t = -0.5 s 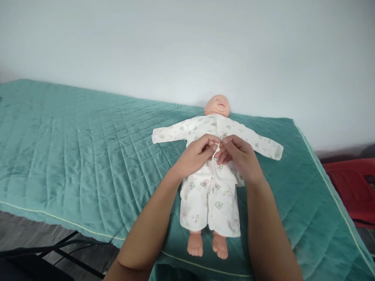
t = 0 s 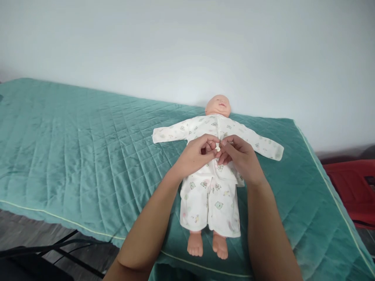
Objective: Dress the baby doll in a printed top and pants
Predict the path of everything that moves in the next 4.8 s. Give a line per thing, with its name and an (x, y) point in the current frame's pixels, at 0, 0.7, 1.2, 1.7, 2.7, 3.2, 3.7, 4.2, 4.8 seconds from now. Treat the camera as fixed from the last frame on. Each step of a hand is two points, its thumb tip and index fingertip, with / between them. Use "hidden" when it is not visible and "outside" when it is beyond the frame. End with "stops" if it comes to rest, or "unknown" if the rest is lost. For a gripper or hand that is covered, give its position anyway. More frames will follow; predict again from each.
white printed baby top: (216, 131) (215, 131) (215, 132) (216, 139) (215, 153) (214, 151) (215, 150) (216, 149) (215, 144)
left hand: (216, 153)/(220, 145) (212, 152)/(218, 144) (213, 152)/(219, 145) (199, 139)/(205, 136) (186, 177)/(191, 170) (186, 174)/(189, 172) (181, 184)/(185, 181) (159, 147)/(155, 133) (152, 140)/(155, 129)
right hand: (219, 141)/(221, 147) (217, 148)/(217, 148) (217, 147)/(218, 148) (241, 136)/(241, 137) (218, 185)/(216, 172) (213, 177)/(206, 178) (211, 183)/(207, 186) (240, 189)/(236, 180) (254, 182)/(243, 171)

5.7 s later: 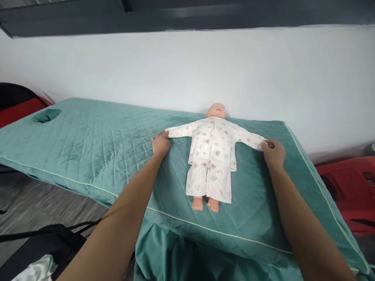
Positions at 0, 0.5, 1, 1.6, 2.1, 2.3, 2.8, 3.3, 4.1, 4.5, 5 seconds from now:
left hand: (165, 138)/(169, 131) (166, 138)/(169, 132) (166, 139)/(168, 131) (174, 163)/(174, 153) (192, 195)/(191, 192) (191, 194)/(194, 193) (188, 202)/(190, 200) (198, 224)/(200, 218) (208, 201)/(209, 200) (198, 212)/(199, 204) (188, 198)/(187, 194)
right hand: (263, 143)/(264, 141) (266, 145)/(267, 140) (269, 145)/(270, 139) (242, 184)/(244, 173) (223, 195)/(227, 184) (220, 197)/(227, 185) (224, 203)/(229, 191) (221, 203)/(226, 194) (222, 206)/(225, 197) (224, 207)/(230, 198) (205, 201)/(203, 194)

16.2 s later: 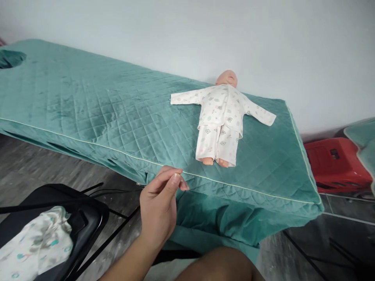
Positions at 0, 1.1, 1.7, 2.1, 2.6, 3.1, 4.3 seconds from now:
left hand: (179, 176)/(181, 174) (174, 210)/(172, 219) (181, 226)/(177, 235) (177, 225)/(183, 232) (188, 207)/(182, 205) (194, 196)/(184, 196) (200, 190)/(200, 190)

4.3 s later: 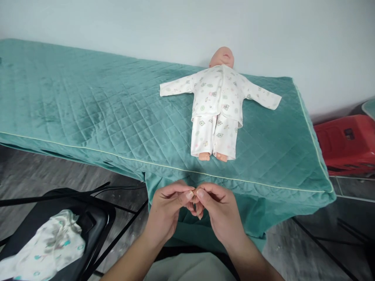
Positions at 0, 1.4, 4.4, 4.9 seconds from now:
white cloth with teal print: (50, 248) (50, 248) hidden (307, 138)
left hand: (193, 192)/(193, 192) (145, 207)/(145, 210) (217, 170)/(230, 154) (207, 112)/(200, 102)
right hand: (197, 190)/(193, 202) (145, 210)/(142, 207) unknown

